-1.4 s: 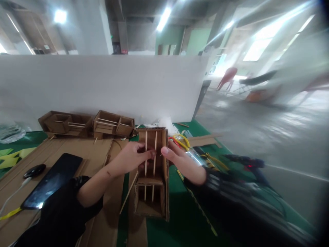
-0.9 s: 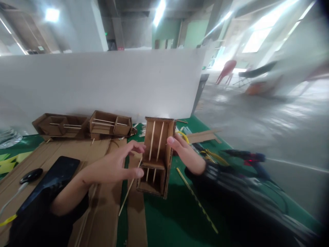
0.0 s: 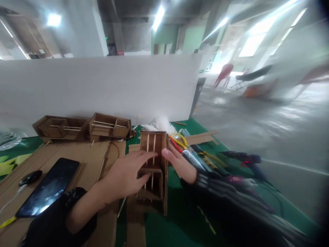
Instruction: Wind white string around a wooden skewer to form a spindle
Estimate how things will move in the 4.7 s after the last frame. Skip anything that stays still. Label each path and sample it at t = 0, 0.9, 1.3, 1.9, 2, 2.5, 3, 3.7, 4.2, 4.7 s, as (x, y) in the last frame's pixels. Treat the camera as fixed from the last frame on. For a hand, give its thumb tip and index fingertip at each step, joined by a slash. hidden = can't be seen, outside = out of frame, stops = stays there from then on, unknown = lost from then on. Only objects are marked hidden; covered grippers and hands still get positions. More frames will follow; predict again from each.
cardboard frame with wooden skewers: (153, 172) (151, 173) (149, 179) (148, 181) (148, 181) (149, 181) (147, 164) (134, 160) (152, 162) (156, 154)
left hand: (147, 172)/(156, 155) (152, 175)/(158, 161) (150, 156)/(144, 155) (153, 157)/(153, 156) (153, 157)/(153, 155) (154, 157)/(154, 155) (137, 142)/(138, 138) (124, 136)/(130, 121) (161, 143)/(168, 132) (158, 134)/(156, 122)
right hand: (162, 146)/(154, 142) (160, 149)/(153, 151) (157, 152)/(150, 151) (156, 156)/(150, 151) (156, 156)/(149, 151) (156, 156)/(150, 151) (169, 143)/(157, 141) (168, 233)/(164, 232) (163, 182)/(159, 167) (163, 173)/(163, 151)

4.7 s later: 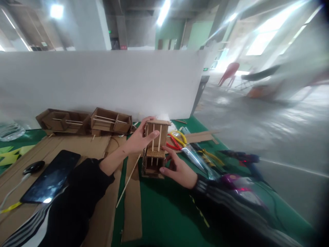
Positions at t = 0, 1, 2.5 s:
left hand: (158, 130)/(156, 119) (159, 138)/(156, 121) (154, 135)/(154, 121)
right hand: (161, 168)/(163, 147) (163, 144)/(163, 132) (150, 164)/(151, 165)

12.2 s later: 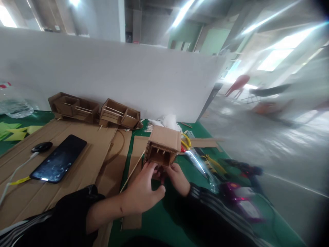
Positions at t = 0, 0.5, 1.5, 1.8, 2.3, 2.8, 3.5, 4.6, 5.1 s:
blue hot glue gun: (247, 169) (247, 169) (247, 169) (250, 170) (298, 173) (198, 186) (216, 175) (196, 160) (200, 201)

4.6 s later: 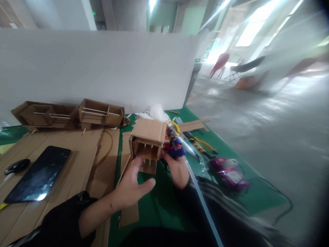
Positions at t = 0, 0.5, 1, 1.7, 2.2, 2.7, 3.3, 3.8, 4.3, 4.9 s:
blue hot glue gun: (175, 145) (180, 185) (159, 181) stops
right hand: (162, 149)/(161, 146) (180, 186)/(177, 181) (167, 182)/(165, 179) (165, 178)/(162, 175) (164, 176)/(162, 175) (164, 177)/(164, 176) (164, 175)/(163, 175) (166, 177)/(164, 175) (165, 177)/(163, 174) (168, 178)/(165, 176)

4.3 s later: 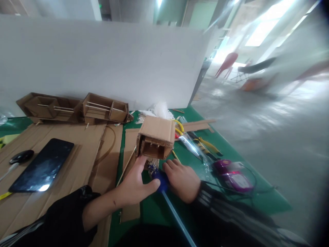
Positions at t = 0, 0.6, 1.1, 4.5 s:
blue hot glue gun: (160, 180) (162, 180) (160, 181) (238, 143)
right hand: (168, 176)/(166, 173) (171, 177)/(168, 175) (168, 177)/(167, 175) (225, 182)/(223, 185)

